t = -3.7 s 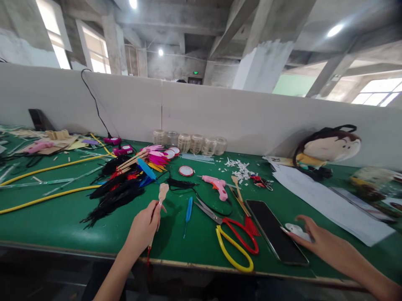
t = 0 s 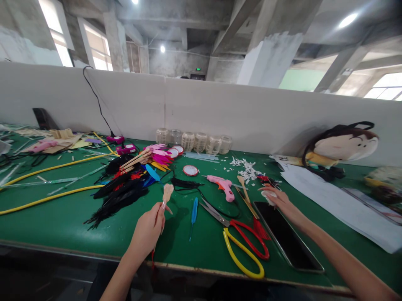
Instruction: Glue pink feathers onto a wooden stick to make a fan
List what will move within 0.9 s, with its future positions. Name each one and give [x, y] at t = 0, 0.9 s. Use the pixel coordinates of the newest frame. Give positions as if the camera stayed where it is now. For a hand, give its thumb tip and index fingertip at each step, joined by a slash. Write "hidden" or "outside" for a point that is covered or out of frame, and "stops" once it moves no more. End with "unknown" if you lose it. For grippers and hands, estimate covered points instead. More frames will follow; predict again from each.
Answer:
small white earbud case: [269, 196] [257, 192]
right hand: [267, 194]/[260, 191] [257, 187]/[253, 187]

